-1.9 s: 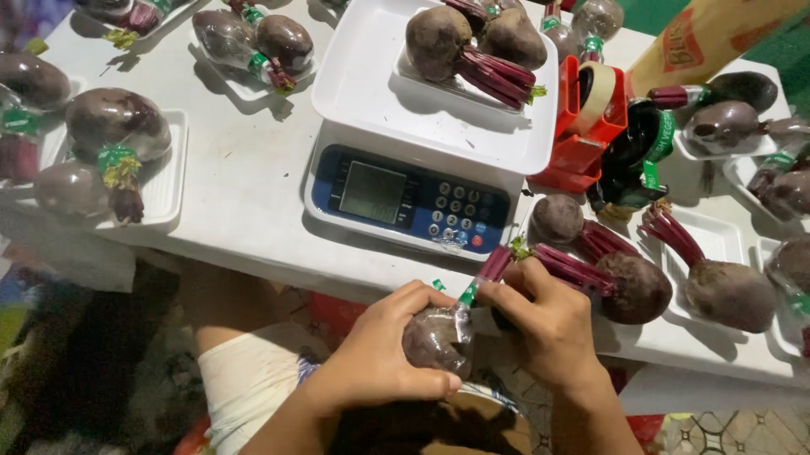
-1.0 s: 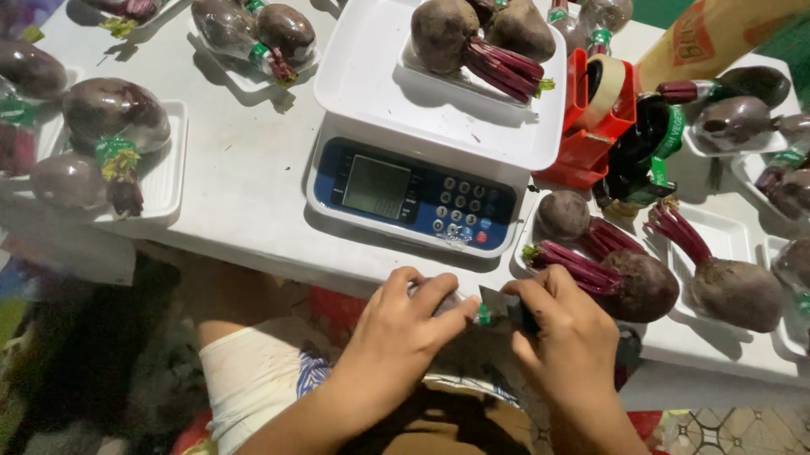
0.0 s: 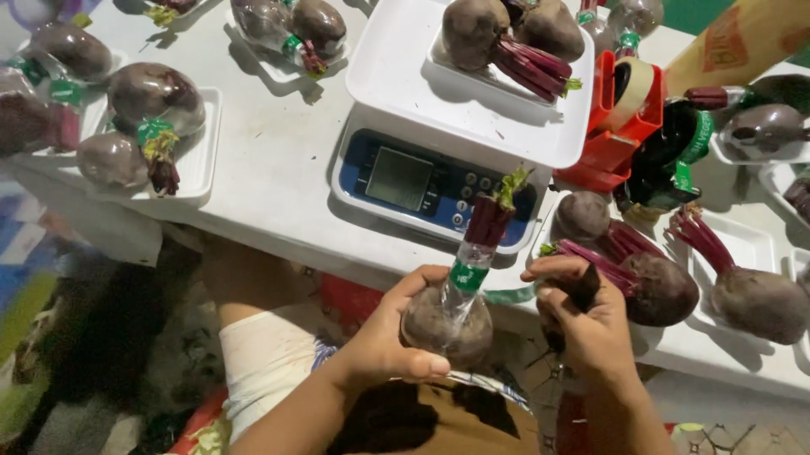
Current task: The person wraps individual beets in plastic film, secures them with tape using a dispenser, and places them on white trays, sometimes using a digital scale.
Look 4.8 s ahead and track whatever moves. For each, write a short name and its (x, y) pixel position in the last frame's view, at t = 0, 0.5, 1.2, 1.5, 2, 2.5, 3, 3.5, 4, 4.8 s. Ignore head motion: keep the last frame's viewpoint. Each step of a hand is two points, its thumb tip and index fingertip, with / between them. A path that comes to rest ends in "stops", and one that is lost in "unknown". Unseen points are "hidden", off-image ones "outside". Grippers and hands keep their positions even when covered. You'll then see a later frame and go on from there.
round beet with leafy stalks: (447, 321) (379, 305) (378, 308) (410, 317) (437, 323) (441, 328) stops
black-handled knife: (572, 301) (497, 281) (502, 320) (503, 312) (510, 297) (518, 298) (511, 307) (510, 307) (509, 306) (504, 304)
short green tape strip: (509, 294) (461, 275) (444, 270) stops
long green tape strip: (467, 276) (386, 247) (387, 252) (424, 268) (461, 284) stops
clear plastic film: (452, 310) (380, 290) (379, 295) (413, 306) (443, 314) (447, 319) stops
left hand: (442, 363)/(458, 280) (356, 352)/(391, 259) (359, 348)/(390, 261) (399, 352)/(424, 284) (460, 359)/(446, 281) (456, 368)/(449, 289) (451, 366)/(446, 291) (448, 368)/(450, 294) stops
right hand: (542, 291)/(534, 276) (488, 293)/(482, 259) (461, 316)/(454, 281) (471, 305)/(463, 283) (482, 294)/(478, 277) (481, 286)/(480, 286) (471, 296)/(473, 283) (476, 298)/(486, 283) (472, 297)/(476, 282) (474, 303)/(474, 288)

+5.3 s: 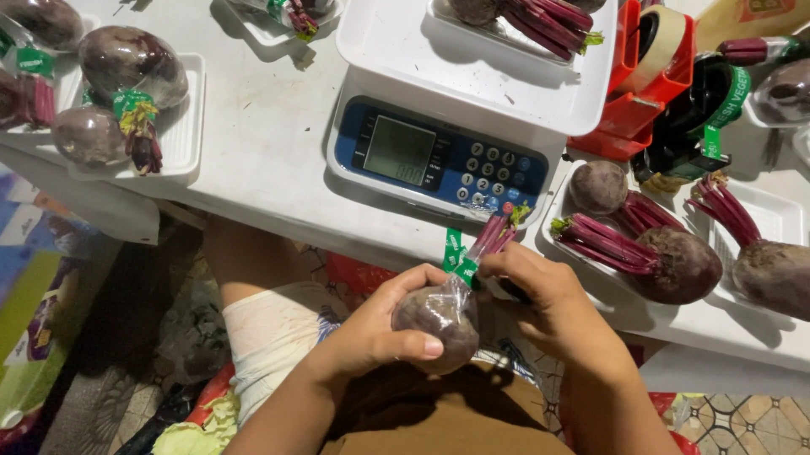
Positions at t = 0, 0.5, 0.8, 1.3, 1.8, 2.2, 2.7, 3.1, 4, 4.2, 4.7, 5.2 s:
round beet with leafy stalks: (437, 324) (432, 330) (432, 329) (432, 330) (431, 331) (433, 329) (432, 330) (434, 329) (426, 321) (423, 323) (375, 315) (421, 343)
black-handled knife: (509, 288) (503, 292) (499, 293) (501, 294) (499, 295) (496, 295) (513, 291) (488, 291) (494, 291) (491, 298) (516, 291) (643, 295)
long green tape strip: (466, 269) (463, 275) (463, 273) (462, 272) (461, 273) (464, 274) (465, 279) (464, 270) (457, 268) (458, 269) (456, 273) (527, 313)
clear plastic film: (443, 313) (439, 320) (438, 319) (438, 319) (437, 320) (440, 317) (439, 320) (440, 319) (433, 310) (430, 312) (382, 305) (433, 333)
left hand: (438, 347)/(453, 296) (437, 347)/(452, 306) (436, 343)/(449, 305) (436, 343)/(449, 305) (435, 344)/(450, 306) (436, 340)/(447, 305) (436, 345)/(453, 296) (444, 355)/(452, 298) (431, 333)/(443, 289) (434, 336)/(446, 291) (333, 287)/(435, 290) (408, 319)/(453, 328)
right hand: (480, 299)/(477, 275) (478, 309)/(470, 273) (476, 306)/(484, 292) (514, 315)/(469, 268) (519, 325)/(473, 271) (507, 310)/(477, 291) (485, 293)/(473, 275) (495, 294)/(475, 275) (484, 277)/(465, 271) (475, 278)/(470, 276) (495, 282)/(491, 283) (599, 293)/(600, 305)

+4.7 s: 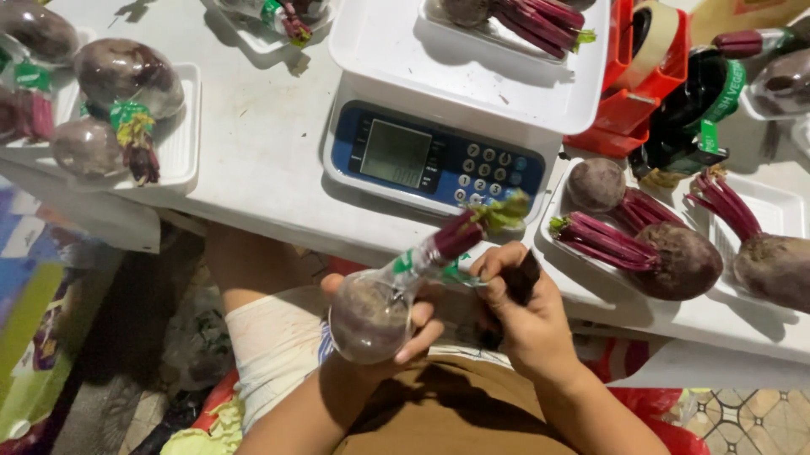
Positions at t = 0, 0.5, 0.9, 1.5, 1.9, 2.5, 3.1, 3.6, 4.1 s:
round beet with leafy stalks: (372, 315) (419, 342) (339, 305) (366, 277) (359, 280) (437, 284) (397, 272) (435, 287) (440, 300)
black-handled knife: (514, 288) (640, 290) (605, 274) (690, 300) (591, 278) (508, 272) (501, 289) (526, 260) (508, 256)
long green tape strip: (453, 272) (525, 311) (537, 268) (576, 286) hidden hidden (445, 356) (454, 338) (459, 358)
clear plastic film: (380, 305) (431, 333) (352, 296) (402, 261) (381, 261) (443, 281) (421, 280) (446, 280) (447, 284)
left hand: (330, 288)/(432, 289) (406, 319)/(452, 327) (311, 273)/(394, 292) (355, 307)/(363, 228) (371, 321)/(349, 239) (426, 294)/(442, 253) (380, 277)/(398, 236) (409, 263)/(454, 257) (421, 269)/(457, 276)
right hand: (492, 280)/(489, 281) (597, 289)/(598, 301) (586, 260)/(585, 260) (672, 276)/(676, 274) (549, 271)/(530, 239) (472, 260)/(470, 272) (472, 272)/(472, 287) (481, 251)/(472, 237) (474, 236)/(470, 242)

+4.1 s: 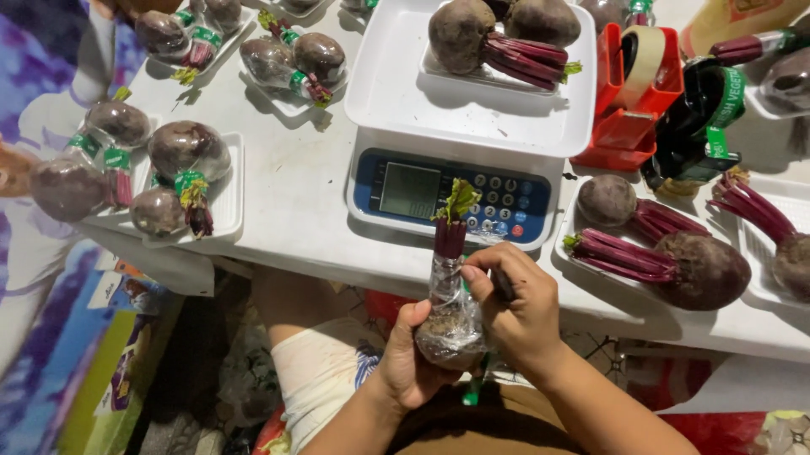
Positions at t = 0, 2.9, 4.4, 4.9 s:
round beet with leafy stalks: (451, 331) (403, 274) (344, 296) (370, 284)
black-handled knife: (502, 284) hidden (431, 292) hidden
long green tape strip: (473, 389) hidden hidden (461, 247)
clear plastic film: (452, 316) (403, 262) (378, 282) (389, 287)
left hand: (428, 303)/(467, 306) (414, 295)/(388, 227) (352, 328)/(341, 252) (345, 290)/(366, 311)

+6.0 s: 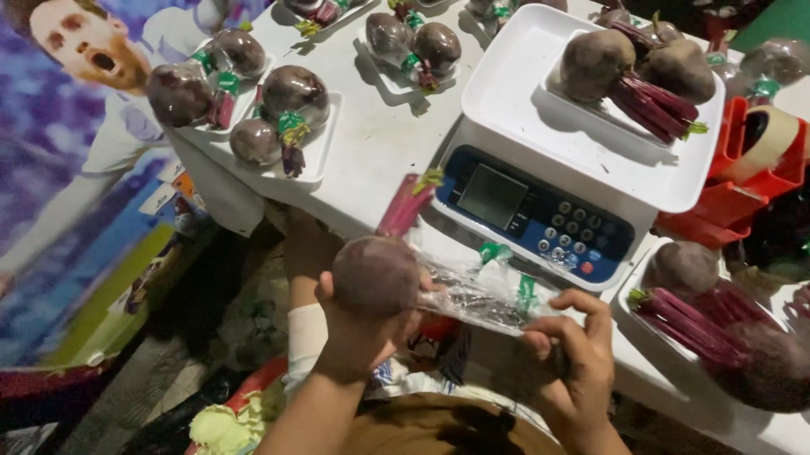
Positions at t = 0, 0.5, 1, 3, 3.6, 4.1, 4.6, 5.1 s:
round beet with leafy stalks: (376, 274) (410, 323) (333, 293) outside outside outside outside outside
black-handled knife: (557, 360) (642, 323) (546, 306) outside outside outside outside outside
long green tape strip: (492, 254) (540, 259) (492, 322) hidden hidden hidden hidden hidden
clear plastic film: (475, 293) (533, 276) (485, 321) hidden hidden hidden hidden hidden
left hand: (330, 284)/(407, 253) (394, 366)/(412, 262) (349, 332)/(326, 260) unknown
right hand: (535, 333)/(528, 333) (624, 298)/(623, 300) (530, 299)/(524, 287) outside outside outside outside outside

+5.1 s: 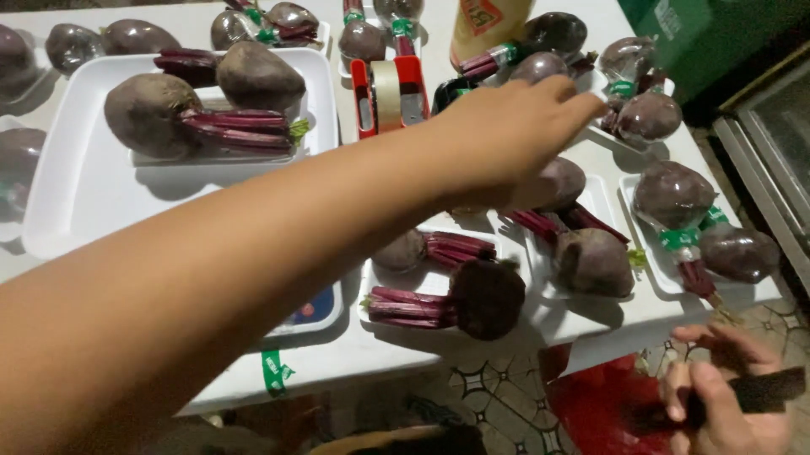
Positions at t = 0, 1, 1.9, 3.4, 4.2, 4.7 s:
black-handled knife: (734, 398) hidden (219, 424) (273, 81) (281, 90) (274, 100)
large wrapped beet with green tape: (673, 195) (751, 139) (93, 446) (110, 111) (143, 124) (160, 126)
left hand: (549, 189)/(591, 119) (223, 453)/(250, 414) (82, 451)/(176, 349) (137, 179)/(134, 53) (177, 172)/(165, 60) (231, 160)/(160, 74)
right hand: (702, 356)/(703, 331) (696, 161)/(781, 109) outside/(76, 393) (222, 69)/outside (236, 90)/(199, 38) (232, 104)/(204, 51)

